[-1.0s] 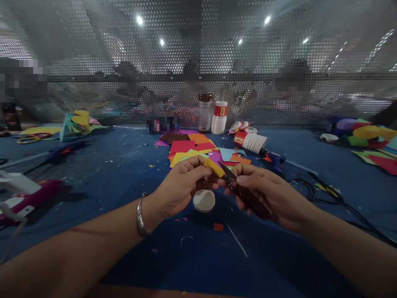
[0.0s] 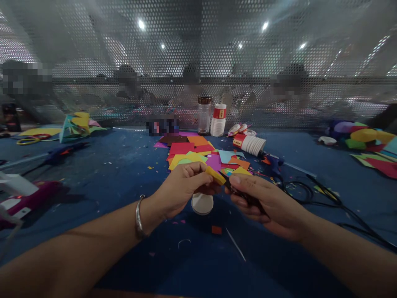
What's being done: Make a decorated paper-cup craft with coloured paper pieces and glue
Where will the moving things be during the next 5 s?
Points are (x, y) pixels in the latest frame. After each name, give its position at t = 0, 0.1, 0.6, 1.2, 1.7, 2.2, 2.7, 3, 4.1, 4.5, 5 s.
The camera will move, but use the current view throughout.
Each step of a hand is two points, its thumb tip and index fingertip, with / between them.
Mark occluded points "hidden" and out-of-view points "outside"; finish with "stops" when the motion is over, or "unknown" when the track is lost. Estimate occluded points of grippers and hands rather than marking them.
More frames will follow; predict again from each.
small yellow paper piece: (216, 175) (216, 175) (216, 176) (216, 177) (217, 177) (217, 180) (218, 182) (217, 183) (217, 178) (216, 177) (215, 175)
dark scissors: (241, 193) (241, 192) (240, 193) (239, 194) (239, 193) (238, 194) (237, 196) (236, 196) (236, 185) stops
left hand: (216, 181)/(217, 180) (217, 180)/(218, 180) (215, 181)/(215, 182) (215, 180)/(213, 181) (213, 180)/(213, 183) (217, 182)/(218, 185) (217, 186)/(218, 188) (217, 185)/(218, 189) (215, 183)/(212, 186) (210, 181)/(210, 184) (210, 180)/(210, 182)
right hand: (228, 177)/(230, 194) (227, 177)/(231, 194) (227, 178)/(229, 194) (226, 180)/(231, 196) (226, 179)/(231, 197) (224, 179)/(229, 197) (222, 180)/(227, 198) (221, 181)/(227, 197) (216, 187)/(224, 184) (219, 188)/(223, 182) (222, 187)/(224, 186)

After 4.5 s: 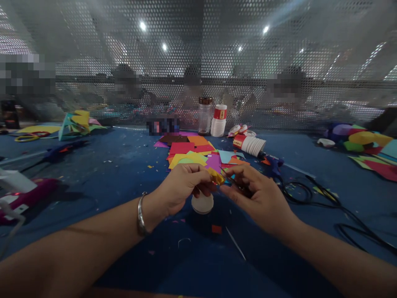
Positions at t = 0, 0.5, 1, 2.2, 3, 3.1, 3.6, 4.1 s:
small yellow paper piece: (216, 176) (215, 175) (219, 177) (223, 182) (213, 167) (211, 166) (209, 165) (213, 168)
left hand: (211, 180)/(210, 183) (210, 179)/(210, 181) (216, 183)/(216, 184) (224, 187)/(227, 180) (212, 169)/(210, 167) (208, 168)/(209, 166) (207, 168)/(208, 166) (216, 174)/(213, 161)
right hand: (220, 187)/(223, 181) (222, 186)/(225, 186) (220, 188)/(223, 181) (227, 188)/(242, 192) (227, 175)/(231, 189) (230, 171)/(227, 189) stops

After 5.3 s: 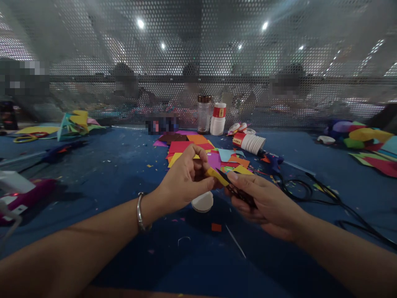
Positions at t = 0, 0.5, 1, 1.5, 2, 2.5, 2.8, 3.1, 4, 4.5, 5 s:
small yellow paper piece: (217, 176) (218, 178) (217, 179) (217, 179) (217, 180) (216, 181) (216, 182) (218, 184) (215, 177) (216, 177) (217, 179)
dark scissors: (238, 191) (236, 191) (235, 192) (235, 193) (236, 192) (234, 193) (234, 193) (233, 193) (236, 177) stops
left hand: (219, 182)/(205, 164) (221, 184)/(205, 164) (220, 184)/(201, 165) (224, 189)/(201, 166) (222, 188)/(201, 166) (219, 190)/(201, 167) (218, 189)/(202, 168) (218, 192)/(202, 170) (219, 185)/(205, 165) (220, 172)/(214, 178) (223, 171)/(215, 179)
right hand: (224, 172)/(228, 196) (223, 173)/(227, 195) (222, 172)/(227, 196) (222, 173)/(227, 197) (220, 172)/(227, 196) (220, 175)/(226, 192) (219, 175)/(225, 191) (218, 175)/(221, 191) (216, 183)/(226, 187) (219, 183)/(237, 191) (220, 183)/(236, 191)

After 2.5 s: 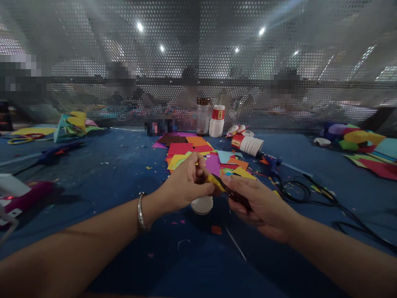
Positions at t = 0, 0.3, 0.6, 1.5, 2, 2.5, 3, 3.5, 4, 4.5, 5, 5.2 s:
small yellow paper piece: (216, 183) (216, 184) (218, 186) (215, 179) (216, 179) (217, 181) (214, 175) (208, 171) (211, 178) (214, 182) stops
dark scissors: (234, 195) (234, 195) (233, 195) (236, 179) (239, 180) (238, 181) (240, 176) (233, 193) hidden hidden hidden hidden
left hand: (219, 191)/(201, 169) (218, 191)/(202, 170) (218, 194)/(202, 172) (220, 187)/(205, 167) (221, 174)/(214, 180) (223, 173)/(216, 181) (219, 176)/(211, 171) (209, 170)/(206, 162) (213, 175)/(213, 169) (217, 180)/(222, 170) (220, 186)/(220, 171) (224, 188)/(225, 175)
right hand: (220, 176)/(226, 194) (219, 177)/(225, 193) (217, 177)/(221, 193) (216, 185)/(226, 189) (220, 185)/(237, 193) (220, 185)/(236, 193) (223, 177)/(236, 189) (229, 196)/(228, 192) (226, 190)/(226, 181) (225, 195)/(218, 195) stops

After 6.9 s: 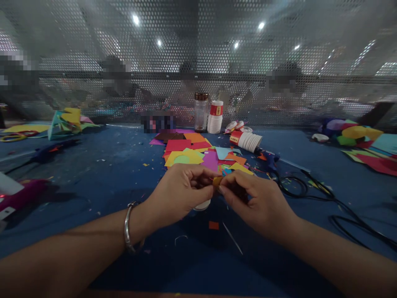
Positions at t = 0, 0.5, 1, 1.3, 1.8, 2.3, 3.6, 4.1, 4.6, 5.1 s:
left hand: (221, 192)/(227, 186) (223, 188)/(221, 178) (223, 190)/(217, 193) (224, 194)/(214, 197) (221, 185)/(213, 180) (218, 174)/(210, 180) (222, 179)/(215, 177) (223, 185)/(218, 183) (228, 191)/(221, 183) (226, 183)/(223, 182)
right hand: (223, 188)/(225, 194) (222, 184)/(223, 191) (222, 183)/(224, 191) (221, 184)/(225, 194) (222, 181)/(227, 193) (225, 184)/(221, 185) (226, 184)/(222, 184) (226, 183)/(225, 186) (225, 182)/(226, 186) (224, 182)/(224, 183)

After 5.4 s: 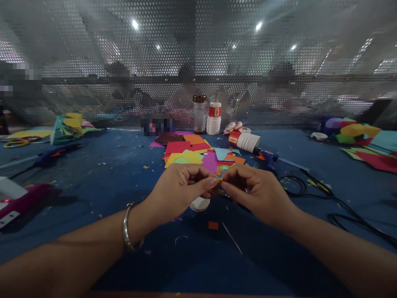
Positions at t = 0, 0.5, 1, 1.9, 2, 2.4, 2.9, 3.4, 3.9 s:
small yellow paper piece: (220, 180) (218, 183) (219, 191) (207, 173) (207, 172) (206, 174) (203, 170) (204, 177) (208, 182)
dark scissors: hidden hidden hidden (234, 193) (235, 192) (239, 184) (240, 176) (235, 180) (235, 187)
left hand: (221, 183)/(220, 186) (214, 186)/(214, 192) (219, 196)/(216, 199) (207, 175)/(205, 168) (206, 175)/(205, 166) (205, 176)/(205, 168) (202, 174)/(199, 171) (207, 177)/(202, 176) (208, 182)/(204, 181)
right hand: (222, 185)/(223, 190) (221, 188)/(224, 193) (221, 193)/(224, 201) (235, 198)/(236, 199) (236, 199)/(238, 199) (237, 193)/(242, 193) (226, 180)/(237, 180) (220, 190)/(227, 185) (219, 196)/(222, 190)

